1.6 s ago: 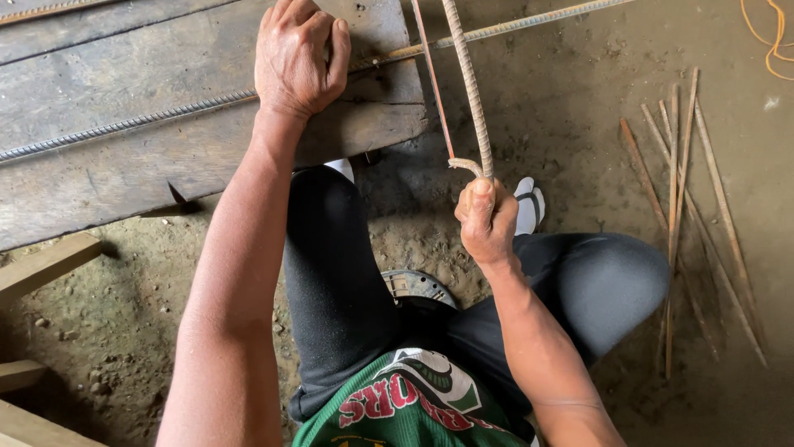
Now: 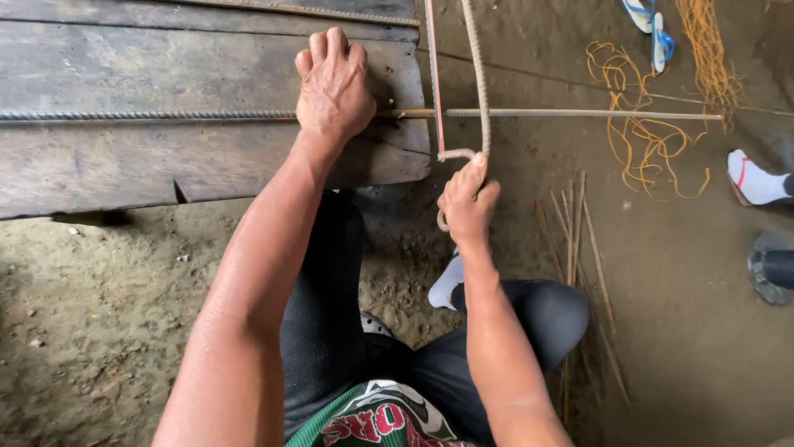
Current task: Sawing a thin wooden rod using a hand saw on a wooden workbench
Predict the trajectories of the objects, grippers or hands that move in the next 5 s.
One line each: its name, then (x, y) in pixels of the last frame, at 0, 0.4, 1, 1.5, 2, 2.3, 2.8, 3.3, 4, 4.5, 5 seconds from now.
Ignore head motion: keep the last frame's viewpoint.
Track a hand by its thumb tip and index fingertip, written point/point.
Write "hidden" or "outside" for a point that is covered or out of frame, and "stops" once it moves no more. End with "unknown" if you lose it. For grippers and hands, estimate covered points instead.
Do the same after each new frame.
hacksaw with bent rebar frame: (462, 81) (469, 153) (468, 128) (468, 182) (470, 178) (462, 71) (462, 103) (468, 152) (469, 88) (457, 63) (456, 54)
left hand: (351, 88)/(353, 65) (354, 82)/(355, 62) (350, 82)/(351, 57) (350, 83)/(351, 63) (353, 82)/(353, 60) (352, 84)/(352, 63) (353, 84)/(355, 66) (352, 84)/(355, 69) (262, 125)/(246, 91) (220, 344)/(227, 344) (208, 275)/(199, 266)
right hand: (482, 184)/(477, 164) (489, 276)/(458, 243) (487, 247)/(462, 223) (481, 293)/(478, 307) (490, 292)/(478, 292) (478, 178)/(467, 172) (484, 221)/(474, 217) (490, 263)/(464, 247) (478, 139)/(464, 173) (487, 139)/(460, 159) (494, 142)/(468, 162)

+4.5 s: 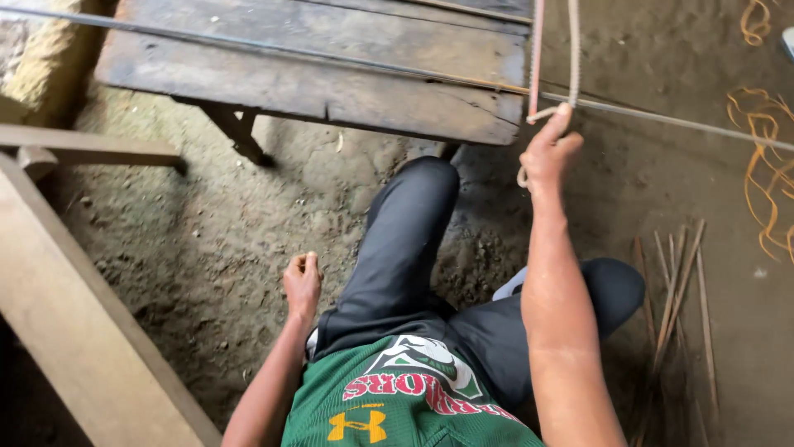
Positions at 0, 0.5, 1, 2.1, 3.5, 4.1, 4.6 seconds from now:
hacksaw with bent rebar frame: (557, 43) (558, 37) (558, 42) (556, 27) (535, 161) (545, 155) (554, 157)
left hand: (313, 250)/(317, 255) (326, 176)/(321, 170) (444, 94)/(441, 76) (438, 70)/(447, 41) (460, 74)/(447, 53) (474, 92)/(466, 83) (489, 51)/(477, 49)
right hand: (573, 111)/(545, 134) (580, 118)/(553, 137) (556, 125)/(538, 142) (538, 120)/(530, 141) (527, 257)/(529, 256) (539, 251)/(545, 248) (551, 257)/(552, 262)

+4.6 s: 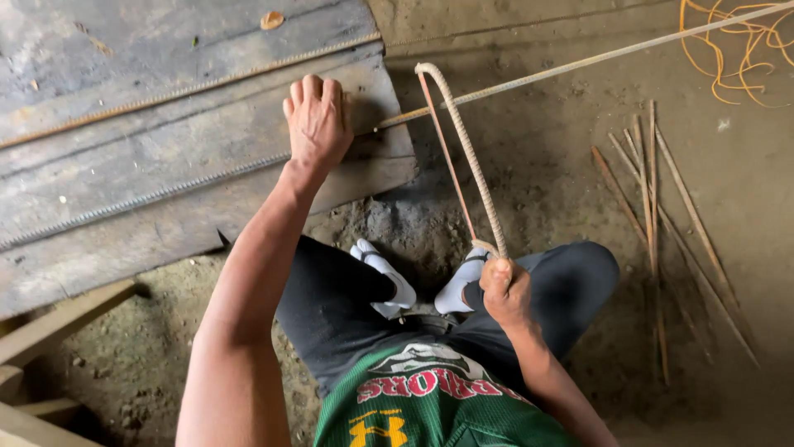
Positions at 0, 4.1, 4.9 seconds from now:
hacksaw with bent rebar frame: (464, 164) (458, 115) (431, 55)
left hand: (346, 99)/(334, 101) (327, 95)/(311, 59) (325, 96)/(309, 58)
right hand: (500, 266)/(503, 271) (508, 225)/(487, 213) (481, 163)/(465, 148)

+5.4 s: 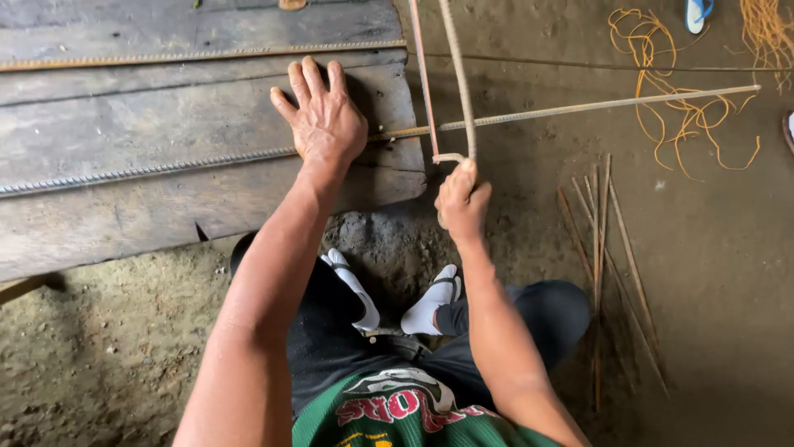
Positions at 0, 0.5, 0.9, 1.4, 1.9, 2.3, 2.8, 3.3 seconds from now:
hacksaw with bent rebar frame: (447, 77) (443, 85) (459, 203) (448, 207) (430, 73) (437, 79) (443, 77) (446, 78)
left hand: (340, 111)/(331, 70) (350, 112)/(340, 74) (349, 112)/(338, 74) (347, 103)/(337, 76) (354, 111)/(339, 80) (369, 117)/(348, 92) (366, 112)/(350, 93) (362, 111)/(347, 97)
right hand: (479, 192)/(458, 173) (475, 197)/(461, 214) (475, 297)/(460, 309) (465, 304)/(455, 320) (451, 180)/(441, 199) (448, 177)/(431, 193) (452, 167)/(439, 192) (456, 164)/(434, 197)

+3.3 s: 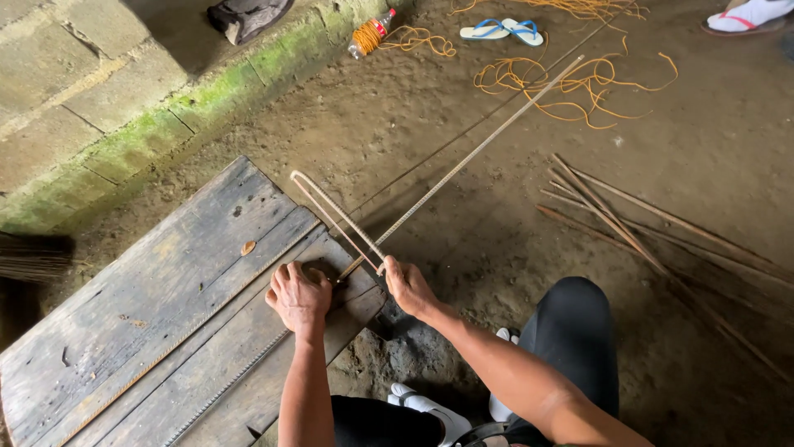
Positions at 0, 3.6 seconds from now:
hacksaw with bent rebar frame: (340, 221) (414, 276)
right hand: (386, 261)/(392, 291) (471, 335)/(478, 341)

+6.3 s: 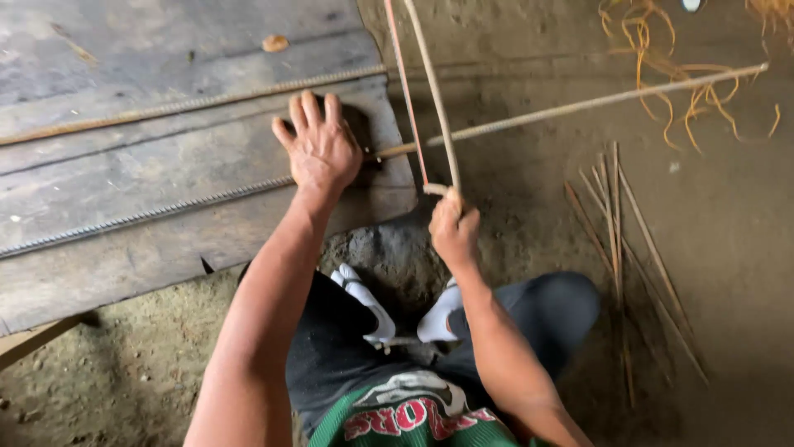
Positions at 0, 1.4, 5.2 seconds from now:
hacksaw with bent rebar frame: (424, 97) (452, 204) (441, 153)
right hand: (454, 207)/(448, 227) (486, 302)/(464, 287) (478, 270)/(472, 275)

